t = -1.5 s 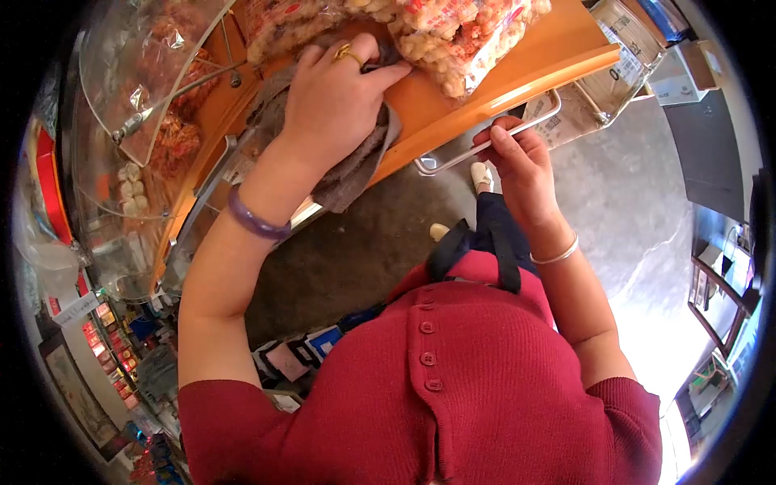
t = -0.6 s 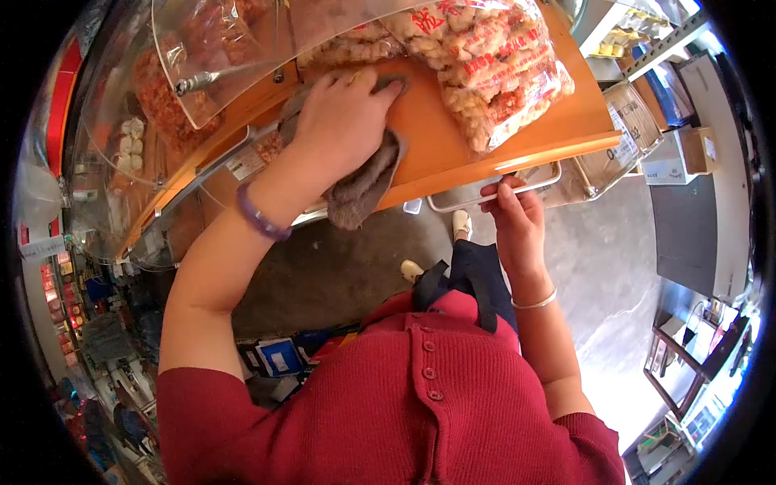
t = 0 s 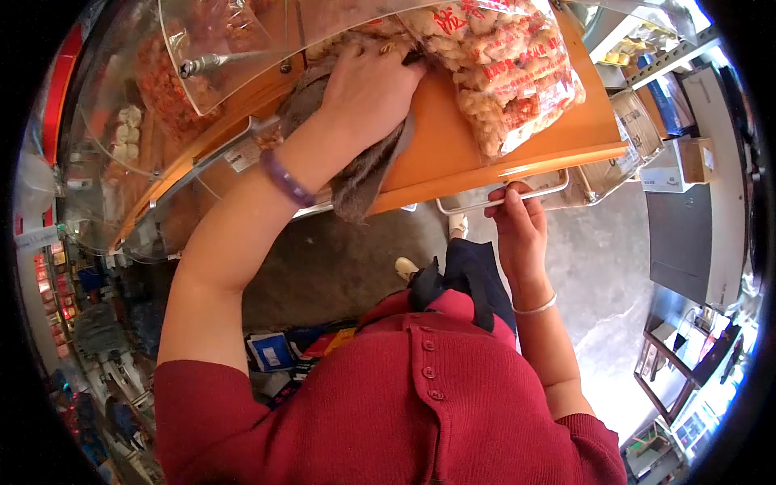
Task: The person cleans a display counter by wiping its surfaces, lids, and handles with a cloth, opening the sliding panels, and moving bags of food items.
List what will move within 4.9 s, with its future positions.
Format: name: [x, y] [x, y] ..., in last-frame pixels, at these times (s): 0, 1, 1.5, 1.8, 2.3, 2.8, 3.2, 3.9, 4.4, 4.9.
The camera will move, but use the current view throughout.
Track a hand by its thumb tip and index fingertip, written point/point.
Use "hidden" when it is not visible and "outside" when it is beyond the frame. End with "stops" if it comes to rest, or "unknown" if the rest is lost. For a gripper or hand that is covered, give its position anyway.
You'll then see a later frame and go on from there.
gray-brown cleaning cloth: [352, 148] [362, 141] [342, 141] [345, 124] [343, 145] [356, 155] [354, 148] [356, 138] [353, 123] [350, 121]
orange sliding tray with metal handle: [446, 115] [446, 108] [436, 96] [438, 97] [437, 91] [439, 99] [439, 97] [439, 98] [434, 92] [435, 92]
left hand: [400, 80]/[424, 61] [396, 85]/[416, 65] [402, 136]/[421, 117] [411, 115]/[413, 102] [413, 128]/[416, 111] [401, 115]/[408, 91] [404, 116]/[417, 87] [387, 80]/[394, 68] [377, 68]/[388, 54] [372, 51]/[372, 42]
right hand: [512, 192]/[505, 187] [513, 200]/[507, 197] [515, 201]/[507, 196] [516, 203]/[508, 199] [516, 207]/[509, 203] [515, 208]/[510, 205] stops

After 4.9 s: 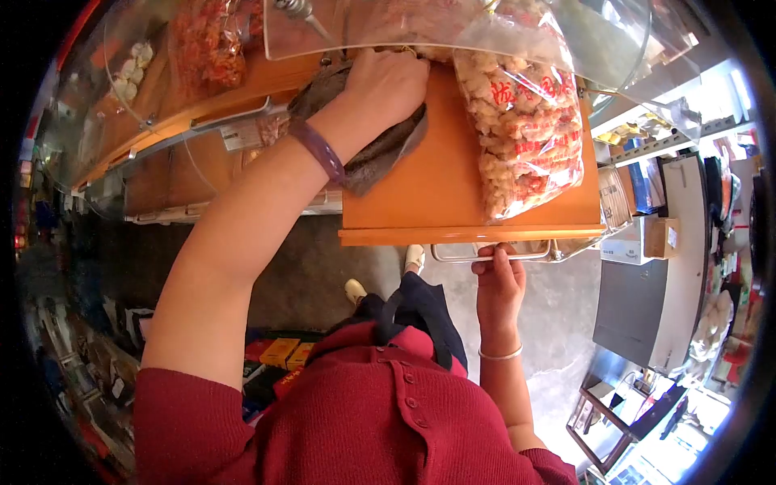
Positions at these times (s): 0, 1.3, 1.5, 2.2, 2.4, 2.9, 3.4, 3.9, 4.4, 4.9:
gray-brown cleaning cloth: [370, 133] [354, 134] [363, 158] [315, 272] [345, 277] [334, 275] [329, 281] [338, 282] [333, 278] [342, 273]
clear snack bag with red lettering: [524, 124] [524, 125] [524, 129] [514, 128] [511, 119] [457, 3] [450, 5] outside [499, 240] [630, 299]
orange sliding tray with metal handle: [458, 131] [446, 138] [446, 138] [446, 138] [443, 126] [449, 118] [446, 116] [439, 111] [459, 118] [485, 151]
left hand: [414, 76]/[414, 67] [427, 159]/[452, 135] [429, 218]/[463, 216] [345, 234]/[337, 219] [360, 223]/[357, 221] [360, 227]/[354, 232] [359, 228]/[357, 231] [360, 228]/[360, 232] [354, 224]/[354, 231] [342, 212]/[343, 228]
right hand: [500, 252]/[495, 250] [565, 140]/[572, 121] [563, 139]/[563, 122] [555, 147]/[568, 109] [551, 153]/[551, 113] [509, 14]/[502, 1] [499, 17]/outside outside [575, 278]/[569, 195] [642, 333]/[651, 309]

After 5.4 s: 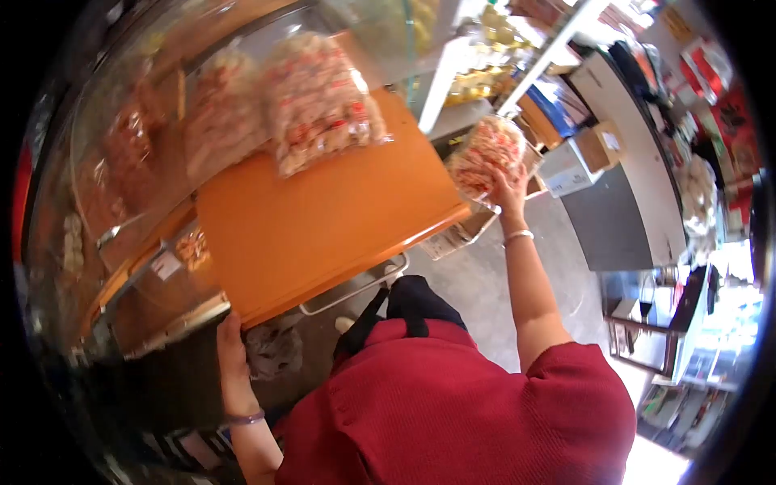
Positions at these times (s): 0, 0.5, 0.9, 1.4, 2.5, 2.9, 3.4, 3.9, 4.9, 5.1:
clear snack bag with red lettering: [487, 158] [465, 181] stops
clear snack bag with red lettering: [320, 103] [320, 103] [306, 105] [466, 231] [468, 118] [465, 117] stops
clear snack bag with red lettering: [226, 112] [226, 112] [226, 112] [226, 112] [226, 112] [226, 112] [226, 112] [224, 113] [530, 161] [504, 138]
orange sliding tray with metal handle: [309, 188] [300, 197] [284, 207] [296, 183] [315, 177] [315, 177] [297, 179] [276, 193] [304, 177] [308, 175]
right hand: [494, 169]/[514, 160] [393, 114]/[400, 90] [311, 95]/[319, 81] [540, 245]/[514, 219] [454, 121]/[497, 117] [451, 125]/[492, 116] [468, 118]/[457, 105] [232, 110]/[242, 80] [555, 190]/[565, 158] [525, 154]/[537, 133]

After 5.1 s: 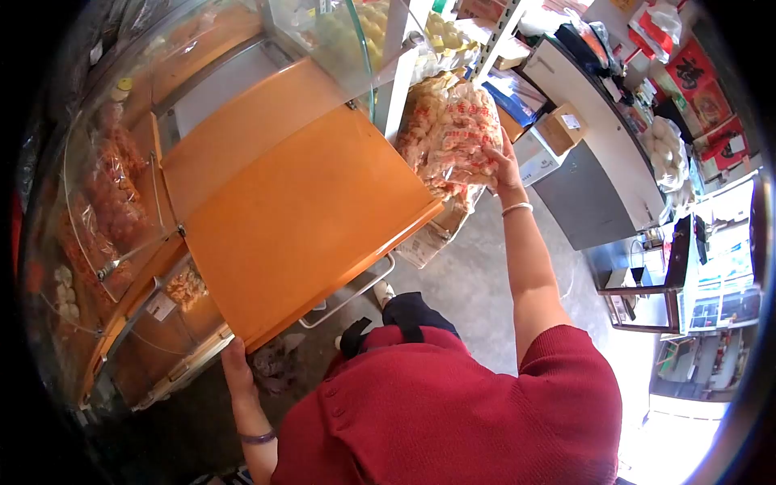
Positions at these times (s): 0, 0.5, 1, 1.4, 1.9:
gray-brown cleaning cloth: [275, 361] [279, 365] [257, 381] [197, 286] [200, 246]
clear snack bag with red lettering: [464, 136] [459, 147] [449, 148] stops
orange sliding tray with metal handle: [289, 196] [291, 198] [272, 207] [276, 206] [252, 211]
left hand: [233, 335]/[245, 328] [230, 338]/[243, 328] [236, 360]/[226, 349] [197, 287]/[179, 264] [302, 330]/[277, 311]
right hand: [486, 146]/[494, 125] [479, 140]/[494, 130] [361, 264]/[350, 227] [362, 266]/[350, 230] [238, 271]/[206, 263]

